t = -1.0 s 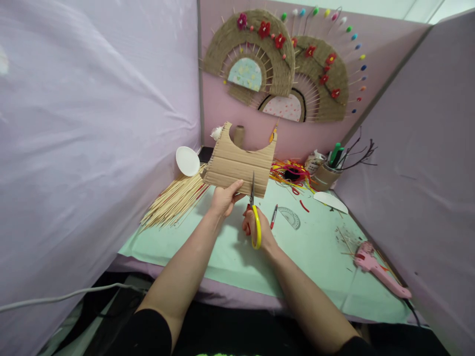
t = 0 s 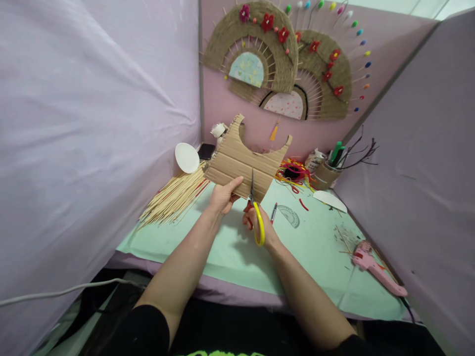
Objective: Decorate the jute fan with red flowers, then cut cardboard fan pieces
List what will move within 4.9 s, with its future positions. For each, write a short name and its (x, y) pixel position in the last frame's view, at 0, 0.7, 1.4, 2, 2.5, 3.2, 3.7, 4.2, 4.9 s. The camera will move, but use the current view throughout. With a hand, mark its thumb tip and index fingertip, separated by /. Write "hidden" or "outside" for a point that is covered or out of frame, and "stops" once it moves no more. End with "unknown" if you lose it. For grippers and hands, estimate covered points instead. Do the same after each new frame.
right hand: (247, 208)/(245, 212) (246, 208)/(248, 215) (248, 211)/(252, 220) (251, 210)/(248, 216) (249, 212)/(248, 221) (249, 216)/(252, 225) (250, 214)/(250, 220) (250, 213)/(254, 221) (250, 213)/(256, 223)

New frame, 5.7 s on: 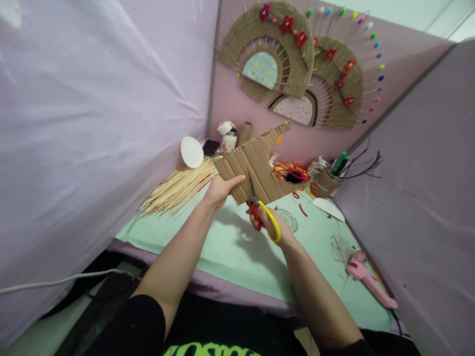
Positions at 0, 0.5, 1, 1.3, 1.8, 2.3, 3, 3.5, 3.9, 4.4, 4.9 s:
yellow and red scissors: (258, 205) (259, 204) (272, 208) (279, 211) (253, 209) (257, 207) (259, 207) (260, 209) (262, 209) stops
notched cardboard sheet: (255, 168) (254, 166) (255, 175) (228, 152) (242, 148) (254, 155) (258, 157) (260, 158) (262, 159) (262, 159) (264, 162)
left hand: (246, 176)/(240, 165) (246, 175)/(240, 165) (237, 174)/(234, 170) (218, 159)/(215, 158) (237, 169)/(229, 162) (250, 178)/(242, 172) (251, 179)/(244, 173) (253, 182)/(245, 176) (253, 182)/(246, 177) (249, 181)/(246, 175) (256, 187)/(252, 182)

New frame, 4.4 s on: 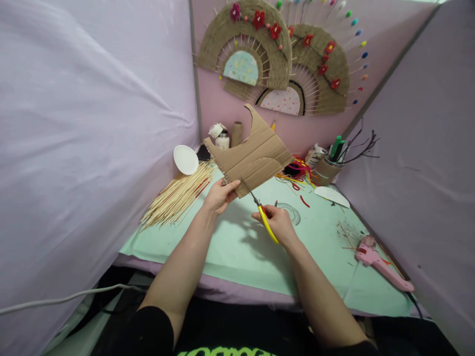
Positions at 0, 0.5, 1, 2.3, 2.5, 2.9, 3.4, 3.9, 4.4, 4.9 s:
yellow and red scissors: (260, 208) (262, 207) (260, 211) (262, 208) (264, 209) (263, 210) (263, 211) (264, 209) (261, 213) (263, 218)
notched cardboard sheet: (251, 157) (253, 160) (250, 163) (249, 166) (248, 167) (247, 170) (247, 171) (244, 169) (236, 173) (240, 178)
left hand: (241, 181)/(238, 175) (248, 186)/(245, 181) (241, 181)/(239, 176) (245, 184)/(243, 182) (237, 180)/(235, 176) (240, 184)/(234, 178) (238, 184)/(234, 177) (233, 183)/(232, 180) (238, 187)/(232, 170) (245, 196)/(239, 177)
right hand: (252, 212)/(262, 220) (255, 213)/(260, 219) (254, 216)/(261, 224) (254, 211)/(259, 222) (255, 211)/(256, 222) (252, 217)/(256, 219) (247, 219)/(257, 221) (250, 214)/(261, 221) (252, 220)/(260, 222) (248, 235)/(255, 220)

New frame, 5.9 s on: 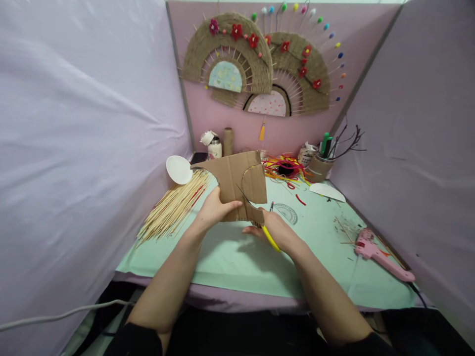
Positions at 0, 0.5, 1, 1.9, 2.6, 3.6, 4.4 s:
yellow and red scissors: (260, 223) (261, 222) (264, 221) (269, 230) (281, 198) (279, 198) (276, 187)
notched cardboard sheet: (234, 184) (231, 184) (233, 184) (234, 186) hidden (200, 197) (200, 197)
small cardboard semicircle: hidden hidden hidden (253, 200) (253, 200) (249, 199) (245, 192)
left hand: (243, 202)/(231, 186) (244, 201)/(234, 190) (245, 201)/(236, 193) (247, 206)/(239, 195) unknown
right hand: (245, 230)/(250, 221) (246, 226)/(251, 220) (248, 223)/(257, 224) (245, 230)/(250, 220) (266, 200)/(275, 206) (267, 199)/(274, 205) (256, 189)/(266, 190)

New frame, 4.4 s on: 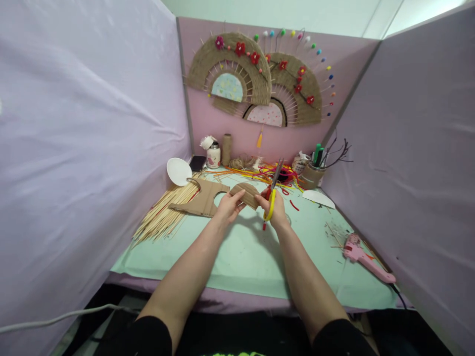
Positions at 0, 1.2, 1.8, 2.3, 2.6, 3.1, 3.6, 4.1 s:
yellow and red scissors: (272, 193) (285, 193) (249, 206) stops
small cardboard semicircle: (246, 195) (258, 201) (228, 176) stops
left hand: (246, 191)/(244, 188) (253, 210)/(252, 206) (230, 180)/(229, 180) (235, 182)/(232, 183) stops
right hand: (254, 193)/(263, 195) (267, 193)/(272, 194) (240, 207)/(244, 214) (240, 208)/(243, 216) (241, 206)/(242, 216) (242, 204)/(242, 218) stops

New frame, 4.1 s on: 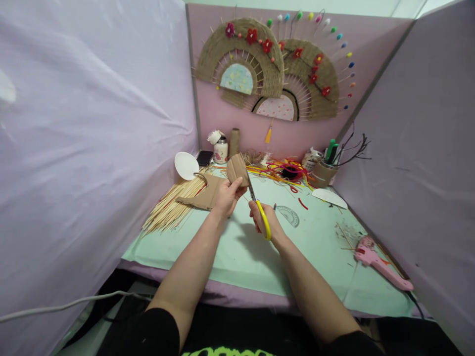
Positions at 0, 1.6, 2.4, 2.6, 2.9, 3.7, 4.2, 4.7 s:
small cardboard semicircle: (237, 171) (239, 179) (239, 179) (240, 180) (236, 183) (242, 188) stops

